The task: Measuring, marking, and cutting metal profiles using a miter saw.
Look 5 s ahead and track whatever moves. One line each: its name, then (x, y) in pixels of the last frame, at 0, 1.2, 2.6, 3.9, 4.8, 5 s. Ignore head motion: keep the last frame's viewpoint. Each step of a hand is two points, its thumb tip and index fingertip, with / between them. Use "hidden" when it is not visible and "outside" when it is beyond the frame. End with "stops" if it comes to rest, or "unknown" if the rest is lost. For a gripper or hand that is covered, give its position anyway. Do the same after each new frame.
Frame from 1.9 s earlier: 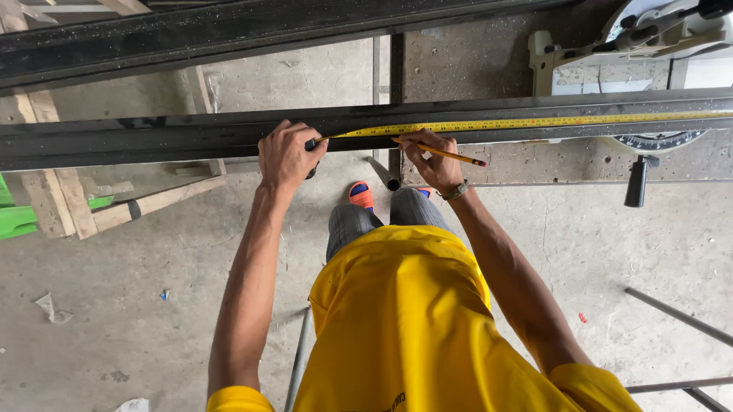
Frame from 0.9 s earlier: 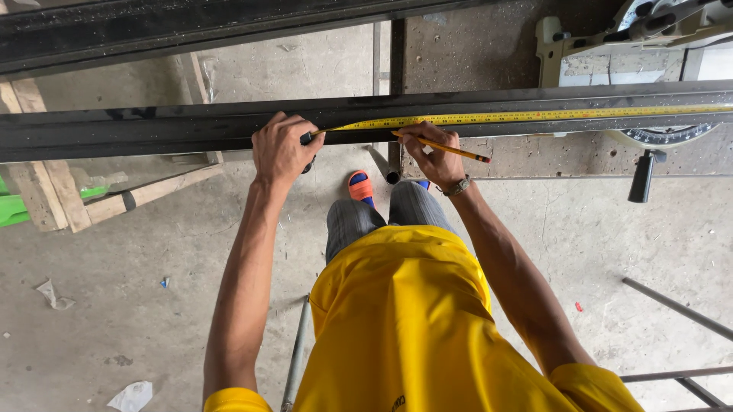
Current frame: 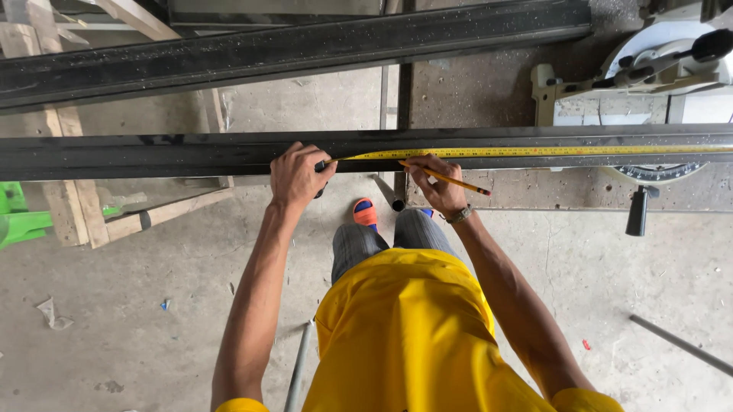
black tape measure with yellow blade: (320, 175) (320, 175) (320, 175) (319, 180) (305, 182) (306, 181)
orange pencil: (446, 177) (446, 179) (446, 178) (509, 198) (609, 185) (606, 185)
right hand: (412, 166)/(404, 161) (412, 166)/(406, 163) (411, 167)/(404, 163) (487, 178)/(464, 186) (588, 178)/(563, 177) (581, 178)/(559, 178)

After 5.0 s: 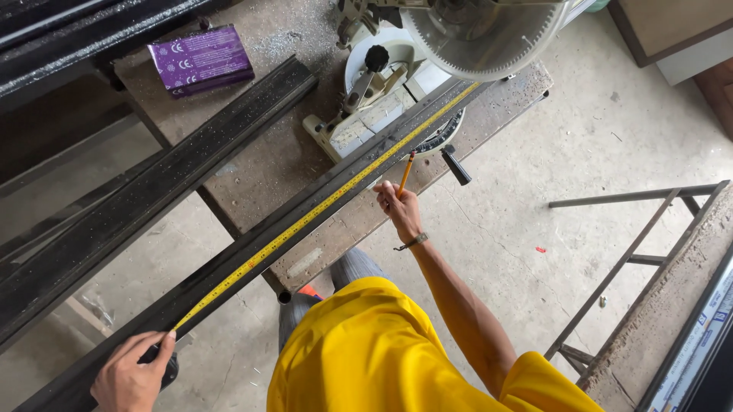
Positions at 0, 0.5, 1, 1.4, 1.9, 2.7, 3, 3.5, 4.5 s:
black tape measure with yellow blade: (160, 364) (162, 359) (166, 352) (164, 352) (164, 353) (160, 357) (147, 398) (165, 373) (277, 270)
orange pencil: (405, 176) (409, 169) (392, 193) (283, 274) (275, 271) (313, 259) (414, 202) (523, 104) (429, 192)
left hand: (167, 332)/(165, 339) (168, 328)/(167, 335) (173, 327)/(169, 333) (172, 327)/(169, 334) (172, 327)/(169, 334) (168, 328)/(167, 335) (170, 360)/(165, 362) (196, 359)/(203, 363) (250, 232)/(254, 228)
right hand: (385, 184)/(374, 193) (384, 181)/(382, 179) (375, 183)/(356, 195) (246, 288)/(233, 283) (241, 280)/(232, 283) (274, 261)/(264, 276) (399, 193)/(387, 195) (485, 96)/(480, 100) (402, 206)/(396, 200)

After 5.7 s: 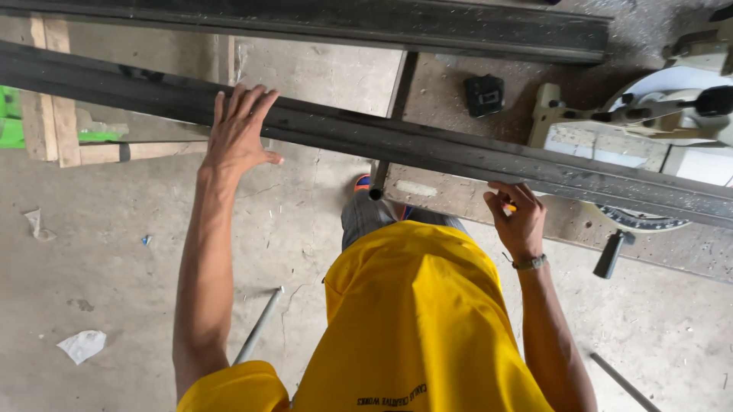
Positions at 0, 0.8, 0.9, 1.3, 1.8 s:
orange pencil: (510, 207) (576, 217) (604, 216) hidden hidden
long black metal profile: (372, 137) (424, 153) (437, 152) (512, 146) (551, 142)
left hand: (281, 163)/(277, 92) (336, 153)/(362, 115) (365, 156)/(393, 116) (479, 160)/(510, 116) (515, 158)/(541, 118)
right hand: (486, 193)/(490, 184) (579, 206)/(583, 205) (604, 209)/(610, 207) (719, 216)/(731, 211) outside

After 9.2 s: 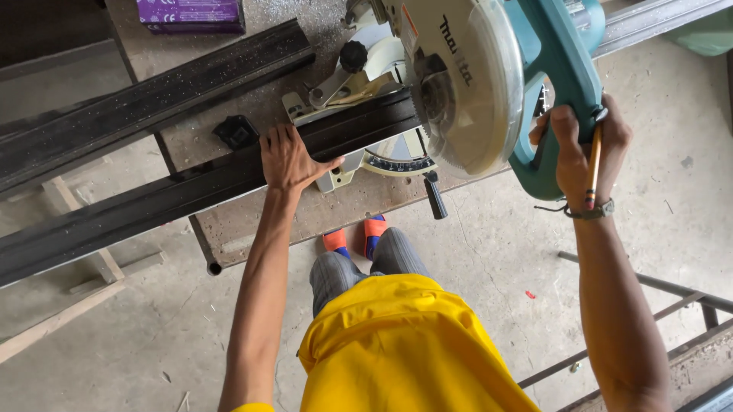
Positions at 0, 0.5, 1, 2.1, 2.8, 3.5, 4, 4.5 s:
orange pencil: (593, 164) (592, 165) (597, 172) (623, 177) (620, 179) (709, 60) (637, 161) (626, 169)
Makita miter saw: (462, 92) (461, 88) (460, 89) (463, 89) (464, 89) (484, 63) (466, 87) (464, 88)
left hand: (344, 159)/(288, 132) (346, 158)/(289, 133) (340, 162)/(289, 106) (339, 160)/(292, 107) stops
right hand: (558, 99)/(564, 116) (558, 101)/(563, 113) (601, 110)/(563, 112) (619, 100)/(554, 118) (615, 102)/(555, 122) outside/(596, 54) (623, 95)/(554, 112) (614, 106)/(548, 117)

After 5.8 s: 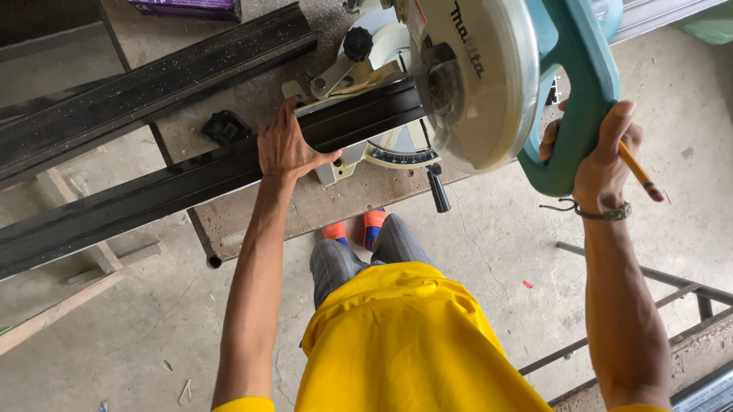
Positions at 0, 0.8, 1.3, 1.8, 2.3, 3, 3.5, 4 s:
orange pencil: (638, 169) (635, 170) (629, 172) (618, 178) (616, 180) (599, 185) (586, 191) (576, 192)
Makita miter saw: (470, 80) (466, 81) (467, 81) (464, 83) (463, 82) (458, 83) (456, 87) (456, 89)
right hand: (631, 103)/(560, 114) (629, 106)/(559, 115) (625, 109)/(557, 118) (618, 116)/(550, 120) (616, 118)/(548, 123) (600, 127)/(540, 127) (589, 135)/(530, 131) (581, 137)/(524, 133)

